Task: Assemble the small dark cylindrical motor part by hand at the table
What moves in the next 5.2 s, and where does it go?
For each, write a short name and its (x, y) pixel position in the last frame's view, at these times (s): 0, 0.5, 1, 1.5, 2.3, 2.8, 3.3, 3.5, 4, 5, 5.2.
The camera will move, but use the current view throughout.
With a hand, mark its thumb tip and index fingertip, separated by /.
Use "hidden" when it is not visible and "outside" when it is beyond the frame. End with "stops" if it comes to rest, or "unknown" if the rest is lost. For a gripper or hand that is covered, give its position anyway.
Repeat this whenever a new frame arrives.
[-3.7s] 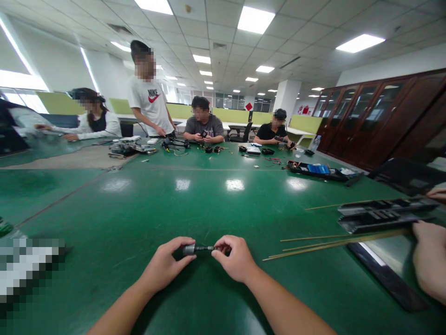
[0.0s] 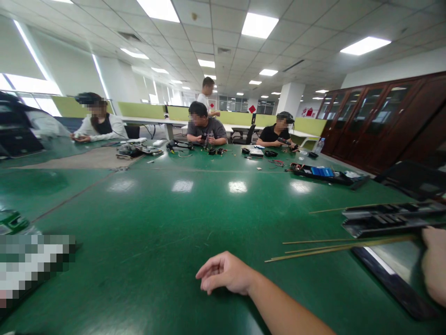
dark cylindrical motor part with silver band: hidden hidden hidden (203, 244) (205, 251) stops
right hand: (205, 289)/(199, 278) (205, 293)/(198, 278) (207, 275)/(204, 256) (215, 256)/(218, 235) (213, 258)/(213, 252) (214, 256)/(213, 254) stops

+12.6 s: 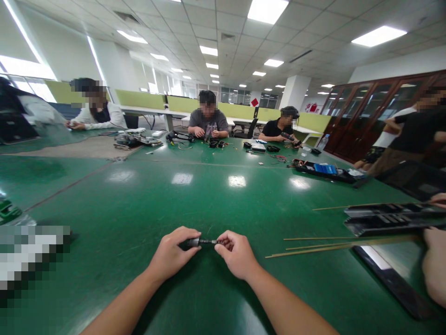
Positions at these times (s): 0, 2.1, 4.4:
small metal end piece: (216, 242) (208, 266) hidden
left hand: (197, 246)/(201, 236) (211, 271)/(216, 261) (138, 251)/(131, 232)
right hand: (218, 246)/(217, 245) (213, 266)/(209, 275) (207, 269)/(203, 264)

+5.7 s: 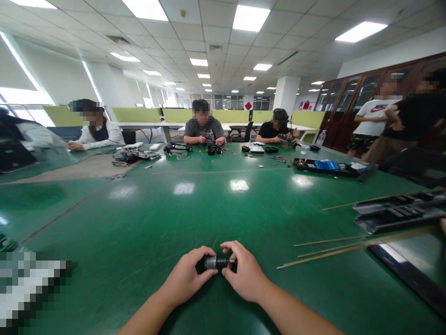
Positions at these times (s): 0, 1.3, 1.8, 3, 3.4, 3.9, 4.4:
right hand: (229, 272)/(223, 249) (223, 268)/(220, 263) stops

